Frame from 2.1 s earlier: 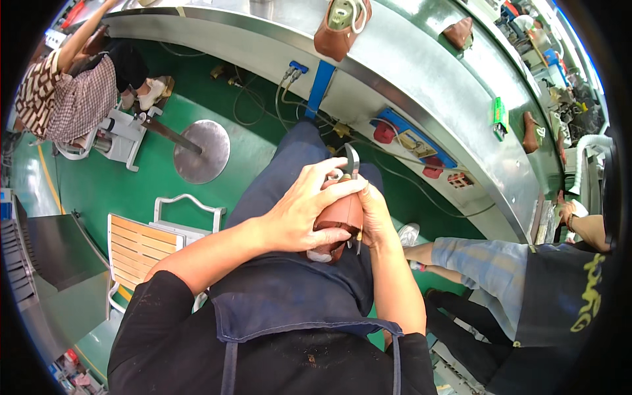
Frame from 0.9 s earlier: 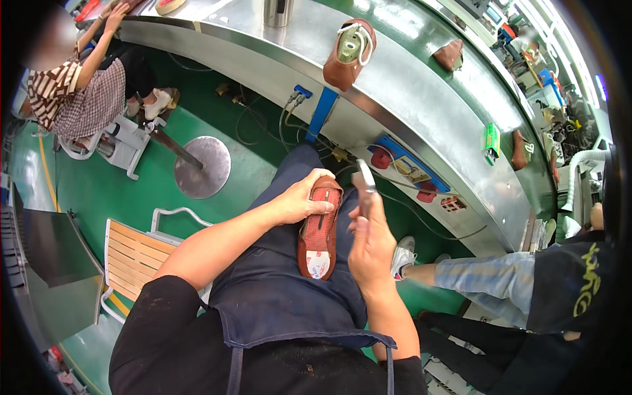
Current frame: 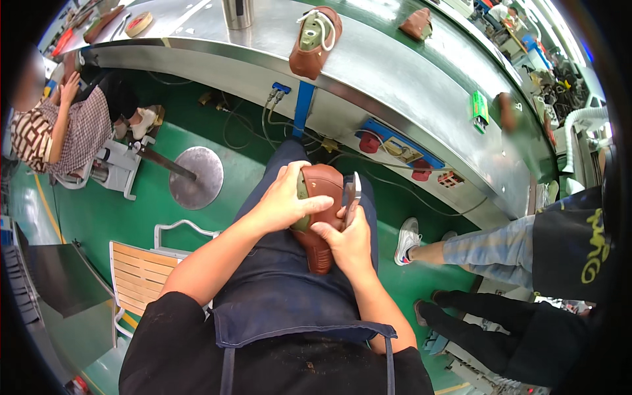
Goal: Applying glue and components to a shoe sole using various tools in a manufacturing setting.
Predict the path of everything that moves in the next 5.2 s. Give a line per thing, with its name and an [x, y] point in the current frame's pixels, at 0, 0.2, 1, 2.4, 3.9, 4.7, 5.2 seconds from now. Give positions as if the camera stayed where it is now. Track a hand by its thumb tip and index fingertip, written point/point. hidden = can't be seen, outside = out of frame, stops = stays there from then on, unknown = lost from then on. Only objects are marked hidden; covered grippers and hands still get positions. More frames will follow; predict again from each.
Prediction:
brown leather shoe on green last: [319, 215] [332, 223] [335, 220] [319, 221] [317, 220] [320, 221] [323, 221]
metal lasting pliers: [353, 200] [371, 205] [371, 204] [347, 209] [334, 222] [329, 223] [349, 169]
left hand: [327, 203]/[305, 162] [329, 227]/[326, 173] [335, 231]/[323, 187] [309, 227]/[306, 216] [304, 216]/[304, 202] [323, 186]/[333, 180] [327, 193]/[328, 179]
right hand: [317, 223]/[342, 214] [349, 222]/[346, 206] [358, 217]/[346, 202] [335, 192]/[337, 195] [344, 229]/[333, 222] [334, 239]/[340, 232] [360, 187]/[347, 150]

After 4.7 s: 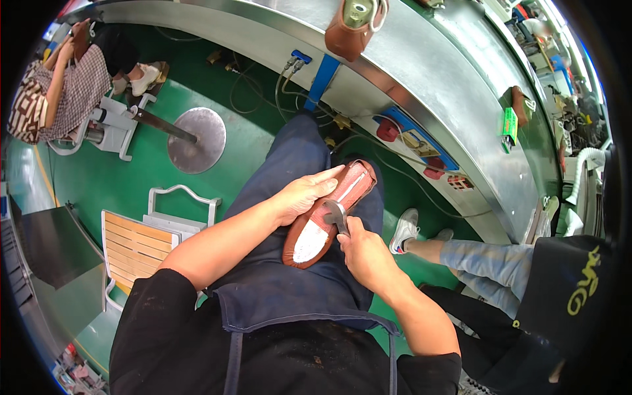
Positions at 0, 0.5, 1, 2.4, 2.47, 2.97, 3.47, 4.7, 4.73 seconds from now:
metal lasting pliers: [339, 219] [373, 173] [371, 184] [355, 173] [358, 170] [341, 187] [351, 195] [329, 218] [329, 218]
left hand: [337, 179]/[347, 170] [341, 187]/[342, 169] [342, 187]/[341, 168] [327, 202]/[345, 183] [325, 203]/[342, 182] [331, 239]/[331, 196] [316, 212]/[309, 188] [305, 192]/[328, 207] [305, 192]/[328, 207]
right hand: [342, 238]/[349, 230] [382, 195]/[375, 152] [379, 206]/[384, 194] [379, 202]/[357, 160] [375, 196]/[358, 150] [361, 217]/[345, 176] [342, 219]/[353, 187] [340, 231]/[345, 220] [341, 231]/[346, 220]

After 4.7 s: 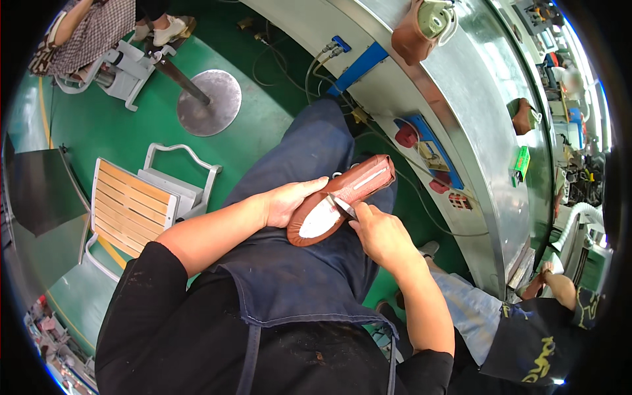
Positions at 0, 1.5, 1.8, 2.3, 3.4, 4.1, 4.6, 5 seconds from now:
brown leather shoe on green last: [340, 199] [344, 199] [343, 202] [363, 207] [398, 190] [391, 186] [399, 193] [405, 197]
metal lasting pliers: [345, 208] [333, 192] [343, 191] [404, 218] [405, 217] [400, 210] [400, 218] [441, 203]
left hand: [324, 177]/[342, 197] [338, 209]/[344, 206] [338, 212]/[342, 207] [366, 200]/[366, 214] [401, 175]/[387, 170] [373, 196]/[392, 170] [383, 198]/[395, 178] [387, 205]/[400, 188]
right hand: [355, 223]/[361, 214] [356, 222]/[340, 187] [356, 219]/[352, 182] [393, 231]/[398, 214] [406, 217]/[399, 205] [401, 219]/[395, 201] [398, 221]/[396, 217] [430, 220]/[448, 186]

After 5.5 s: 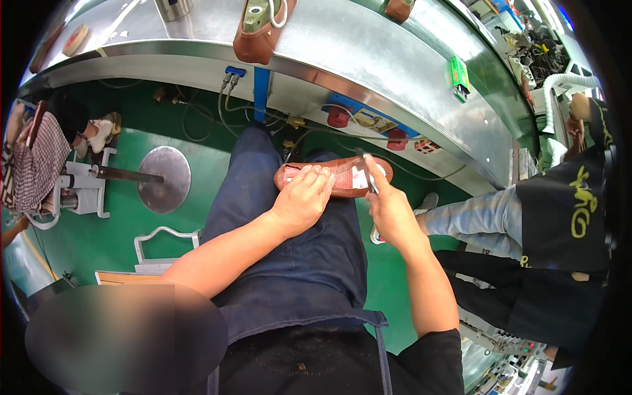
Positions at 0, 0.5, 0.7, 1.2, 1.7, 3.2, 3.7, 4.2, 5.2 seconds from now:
brown leather shoe on green last: [336, 178] [332, 177] [334, 177] [332, 178] [334, 179] [335, 176] [297, 213] [298, 214] [303, 214]
metal lasting pliers: [371, 178] [335, 162] [328, 162] [312, 196] [314, 195] [309, 175] [357, 187] [324, 171] [314, 146]
left hand: [323, 198]/[331, 175] [324, 197]/[331, 181] [321, 205]/[331, 186] [301, 199]/[285, 147] [301, 198]/[297, 161] [299, 196]/[293, 156] [300, 172]/[298, 160] [299, 176]/[296, 156] [299, 186]/[290, 161]
right hand: [375, 194]/[371, 152] [349, 201]/[340, 159] [343, 197]/[338, 154] [324, 214]/[307, 192] [317, 206]/[309, 196] [322, 196]/[316, 149] [356, 200]/[357, 180] [342, 191]/[338, 179] [328, 165]/[321, 142]

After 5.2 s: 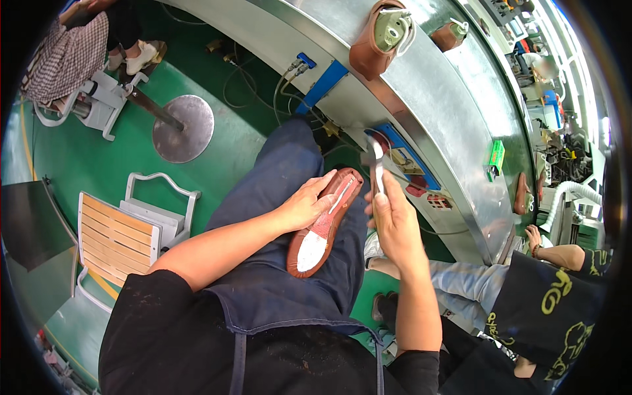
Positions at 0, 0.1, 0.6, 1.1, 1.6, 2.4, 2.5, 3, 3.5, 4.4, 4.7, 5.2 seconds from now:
brown leather shoe on green last: [325, 223] [326, 225] [329, 224] [348, 220] [375, 208] [301, 88] [308, 87] [396, 56] [398, 49] [453, 66] [476, 58] [447, 34]
metal lasting pliers: [376, 173] [361, 182] [463, 148] [472, 156] stops
brown leather shoe on green last: [381, 39] [381, 39] [381, 39] [381, 39] [381, 39] [394, 27] [396, 30] [450, 79] [442, 91] [482, 66] [494, 55] [468, 47]
left hand: [334, 197]/[332, 170] [338, 199]/[335, 173] [329, 237]/[335, 224] [338, 252]/[343, 208] [322, 175]/[350, 143] [295, 90]/[319, 71] [302, 76]/[330, 69] [400, 39]/[411, 42] [410, 50]/[416, 48] [390, 43]/[376, 7] [385, 42]/[369, 10] [382, 44]/[368, 8]
right hand: [378, 193]/[377, 170] [367, 197]/[371, 173] [465, 161]/[475, 148] [421, 199]/[413, 174] [410, 253]/[405, 168] [374, 30]/[412, 18] [389, 36]/[423, 24] [431, 96]/[450, 65] [420, 92]/[433, 92] [497, 107]/[483, 92] [508, 74]/[494, 69] [456, 34]/[465, 46]

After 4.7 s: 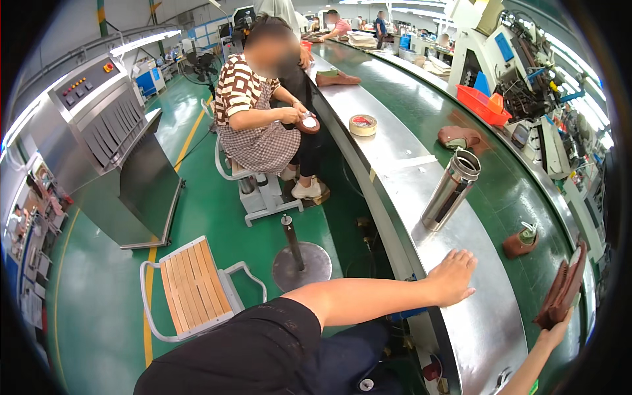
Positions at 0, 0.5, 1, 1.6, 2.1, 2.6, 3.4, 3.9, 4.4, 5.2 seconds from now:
brown leather shoe on green last: [553, 294] [541, 269] [532, 253] stops
brown leather shoe on green last: [570, 286] [554, 281] [541, 278] stops
left hand: [471, 291]/[473, 258] [467, 292]/[471, 257] [461, 285]/[466, 257] [480, 285]/[487, 262] [509, 306]/[508, 303] [511, 312]/[511, 309] [516, 318]/[517, 311] [512, 312]/[512, 309] [510, 311]/[510, 309] [515, 301]/[516, 297]
right hand: [574, 305]/[566, 303] [547, 268]/[552, 280] [490, 291]/[500, 282] [520, 287]/[526, 282] [528, 292]/[530, 289] [528, 297]/[525, 293] [535, 298]/[531, 294] [529, 295]/[525, 291] stops

